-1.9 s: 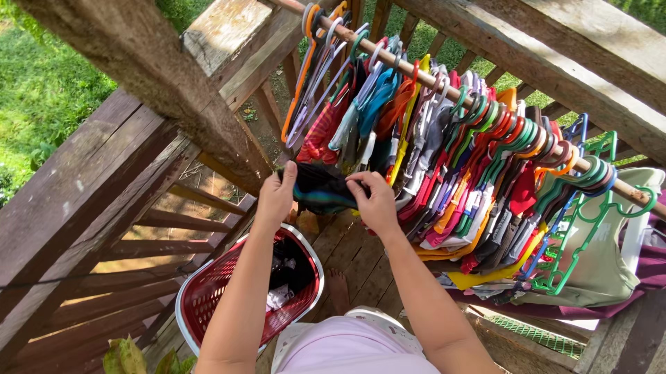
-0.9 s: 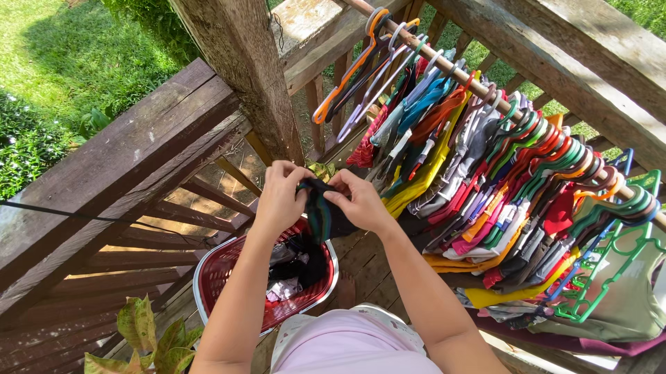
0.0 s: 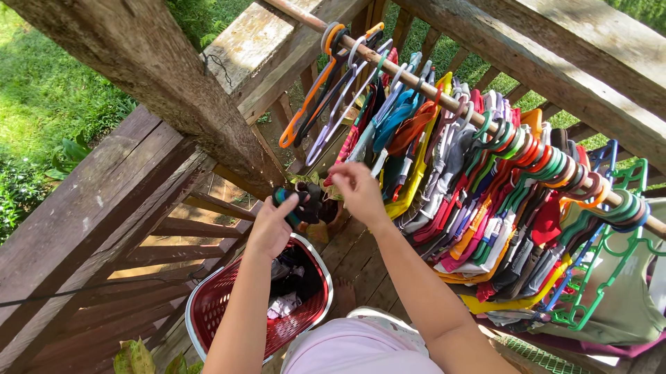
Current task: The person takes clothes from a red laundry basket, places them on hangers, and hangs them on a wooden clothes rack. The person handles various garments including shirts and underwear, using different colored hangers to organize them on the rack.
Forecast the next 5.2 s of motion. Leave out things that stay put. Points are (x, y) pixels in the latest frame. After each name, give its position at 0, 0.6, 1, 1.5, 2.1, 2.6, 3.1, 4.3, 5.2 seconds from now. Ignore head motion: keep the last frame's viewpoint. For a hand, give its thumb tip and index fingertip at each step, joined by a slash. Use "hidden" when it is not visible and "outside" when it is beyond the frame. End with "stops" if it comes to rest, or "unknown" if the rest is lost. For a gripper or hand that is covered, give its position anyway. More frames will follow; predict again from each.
black underwear with teal striped waistband: (300, 202) (303, 210) (303, 216) (313, 204) (332, 218) (360, 145) (349, 121) (386, 95) (386, 95)
light blue hanger with gray garment: (369, 133) (363, 133) (363, 141) (329, 191) (339, 207) (345, 173) (326, 145) (363, 150) (363, 150)
black underwear with dark waistband: hidden hidden hidden hidden hidden hidden hidden (260, 278) (270, 269)
left hand: (292, 198)/(291, 194) (305, 217)/(296, 193) (301, 212)/(299, 192) (324, 197)/(324, 190) (310, 176)/(316, 167) (335, 153)/(346, 138) (323, 131)/(331, 114) (252, 220)/(256, 211) (272, 291)/(266, 279)
right hand: (335, 178)/(333, 170) (369, 111)/(374, 106) (366, 123)/(372, 115) (324, 231)/(328, 220) (332, 235)/(337, 225) (347, 166)/(354, 158) (329, 137)/(338, 127) (284, 201)/(280, 189) (303, 264)/(306, 258)

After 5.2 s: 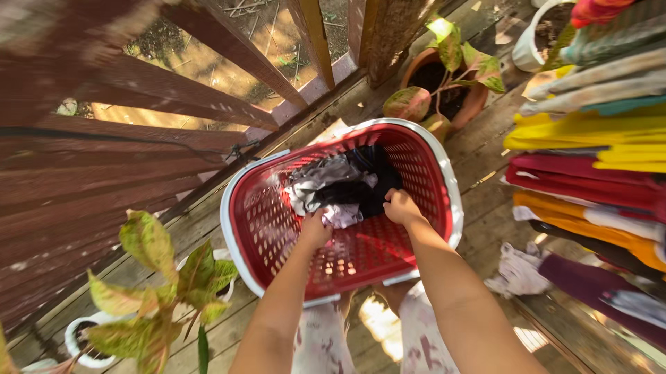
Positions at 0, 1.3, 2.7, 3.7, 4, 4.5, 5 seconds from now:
black underwear with blue striped waistband: (381, 182) (379, 196) (509, 273) outside outside outside outside
black underwear with dark waistband: (338, 194) (318, 224) (492, 345) outside outside outside outside
left hand: (334, 223)/(327, 205) (315, 215)/(311, 212) (518, 223)/(522, 220) outside outside outside outside
right hand: (383, 201)/(386, 193) (393, 197)/(397, 188) (560, 275)/(577, 227) outside outside outside outside

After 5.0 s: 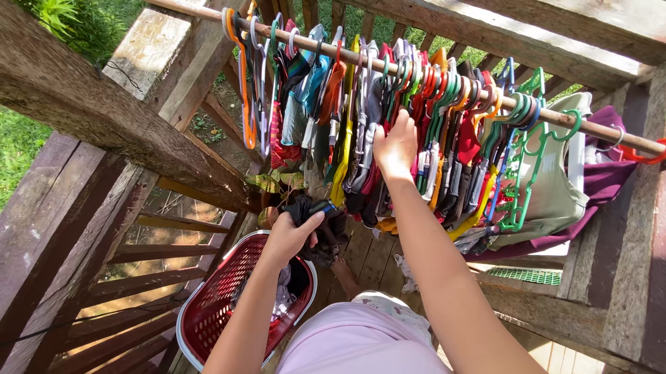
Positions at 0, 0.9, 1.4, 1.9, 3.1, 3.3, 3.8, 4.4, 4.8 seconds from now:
black underwear with blue striped waistband: (324, 221) (316, 215) (303, 210) (312, 203) (294, 237) (304, 226) (313, 249) (336, 229) (344, 222)
black underwear with dark waistband: (300, 213) (288, 215) (280, 203) (292, 217) (269, 240) (275, 228) (302, 233) (291, 203) (290, 201)
lavender hanger with striped purple garment: (360, 125) (360, 125) (358, 128) (353, 181) (358, 207) (354, 205) (346, 202) (356, 245) (359, 250)
left hand: (320, 214)/(318, 224) (309, 217)/(306, 226) (294, 203)/(297, 205) (309, 212)/(314, 209) (288, 236)/(293, 235) (300, 230)/(302, 234) (316, 238)/(318, 237) (315, 207)/(320, 198) (308, 207)/(314, 188)
right hand: (378, 128)/(401, 110) (397, 132)/(401, 117) (357, 110)/(364, 108) (339, 199)/(342, 182) (356, 245)/(361, 243) (351, 249)/(356, 244) (348, 259)/(348, 247) (349, 254)/(351, 245) (351, 238)/(351, 242)

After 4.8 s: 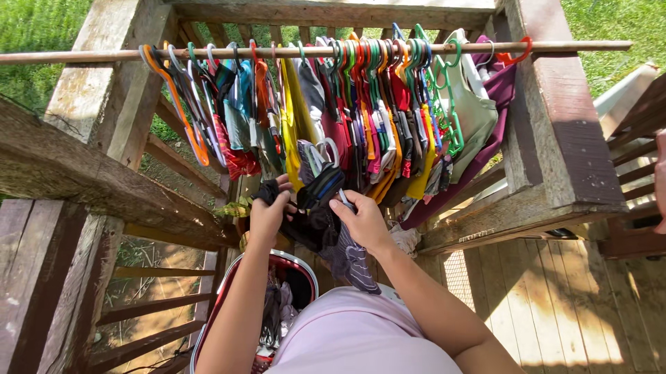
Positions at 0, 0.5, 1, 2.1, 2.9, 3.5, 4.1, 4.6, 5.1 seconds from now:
black underwear with blue striped waistband: (321, 189) (322, 165) (305, 141) (296, 84) stops
black underwear with dark waistband: (268, 195) (284, 166) (271, 153) (266, 197) (245, 189) (288, 203) (301, 174) (325, 160) (305, 173)
lavender hanger with striped purple garment: (343, 213) (342, 192) (319, 162) (308, 122) stops
mauve hanger with yellow shirt: (292, 119) (292, 119) (292, 119) (281, 140) (305, 197) (317, 215) (336, 204) (354, 190) (343, 195)
left hand: (287, 194)/(287, 178) (299, 159)/(292, 148) (282, 146)/(273, 159) (268, 189)/(278, 201) (237, 187)/(246, 185) (282, 153)/(275, 151) (273, 194)/(275, 176) (328, 209)/(310, 189) (273, 184)/(274, 180)
right hand: (332, 203)/(334, 209) (329, 175)/(330, 185) (307, 148)/(309, 152) (271, 117)/(281, 105) (301, 191)/(306, 191) (306, 197)/(307, 198) (336, 160)/(315, 158) (359, 148)/(338, 148) (332, 154)/(317, 156)

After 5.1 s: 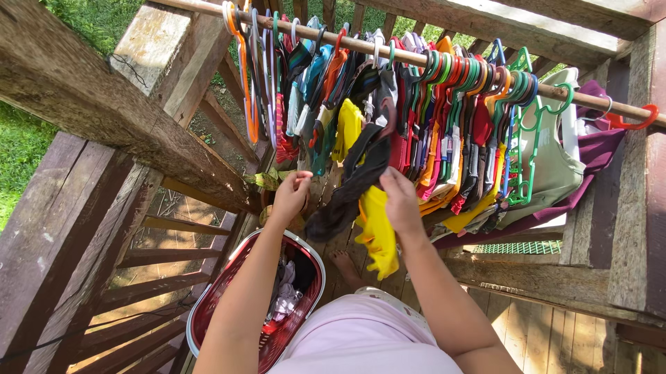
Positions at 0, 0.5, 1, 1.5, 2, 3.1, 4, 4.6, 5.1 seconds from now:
black underwear with dark waistband: (352, 185) (336, 137) (331, 94) stops
mauve hanger with yellow shirt: (370, 203) (334, 176) (324, 155) (327, 172) stops
lilac underwear: (285, 296) (285, 296) (285, 296) (285, 296) (285, 296) (285, 296) (285, 296) (266, 265) (224, 336)
blue underwear: hidden hidden hidden hidden hidden hidden (270, 262) (257, 276) (237, 298)
small white garment: hidden hidden hidden hidden hidden hidden hidden (284, 284) (261, 357)
crumpled gray garment: (266, 285) (266, 285) (266, 285) (266, 285) (266, 285) (266, 285) (267, 311) (241, 281) (243, 296)
left hand: (308, 178)/(310, 174) (320, 117)/(326, 107) (308, 121)/(319, 93) (283, 134)/(290, 120) (200, 285)/(197, 272) (273, 285)/(278, 271) (251, 311)/(251, 310) (250, 295)/(234, 293) (209, 328)/(206, 308)
right hand: (384, 172)/(368, 170) (347, 143)/(336, 150) (338, 106)/(335, 110) (320, 120)/(335, 102) (234, 222)/(231, 206) (287, 310)/(287, 299) (282, 283)/(271, 275) (270, 275)/(274, 261) (240, 340)/(232, 315)

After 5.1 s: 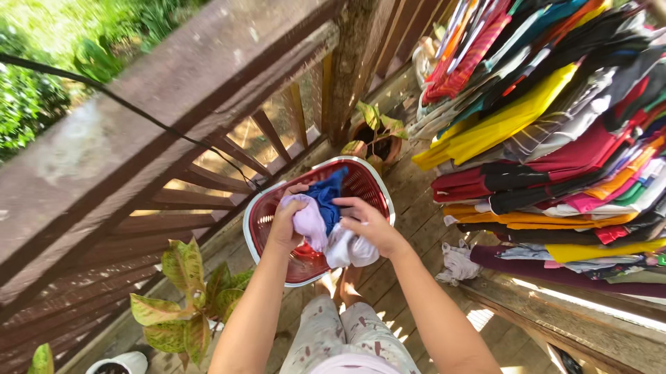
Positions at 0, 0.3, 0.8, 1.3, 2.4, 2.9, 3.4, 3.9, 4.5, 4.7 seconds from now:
lilac underwear: (308, 219) (300, 244) (270, 222) (323, 181) (345, 160) (338, 150) (336, 141) (347, 147) (390, 180) (370, 183)
blue underwear: (328, 195) (335, 215) (360, 156) (361, 169) (365, 183) (405, 154) (396, 187) (401, 180) (391, 196) (389, 196)
small white garment: (350, 249) (359, 243) (358, 214) (374, 211) (393, 215) (400, 185) (425, 213) (409, 205) (427, 228) (399, 233)
crumpled gray garment: (305, 204) (307, 213) (313, 233) stops
left hand: (305, 203)/(306, 187) (299, 224)/(318, 189) (274, 188)/(277, 195) (318, 140)/(337, 134) (336, 165)/(334, 129) (251, 148)/(253, 135) (278, 120)/(314, 109) (265, 111)/(291, 112) (369, 169)/(387, 112) (343, 147)/(331, 131)
right hand: (342, 224)/(335, 202) (346, 206)/(348, 192) (364, 165)/(364, 152) (359, 154)/(371, 142) (353, 163)/(351, 158) (414, 124)/(408, 127) (399, 158)/(400, 148) (416, 145)/(417, 142) (396, 172)/(383, 151) (394, 165)/(395, 166)

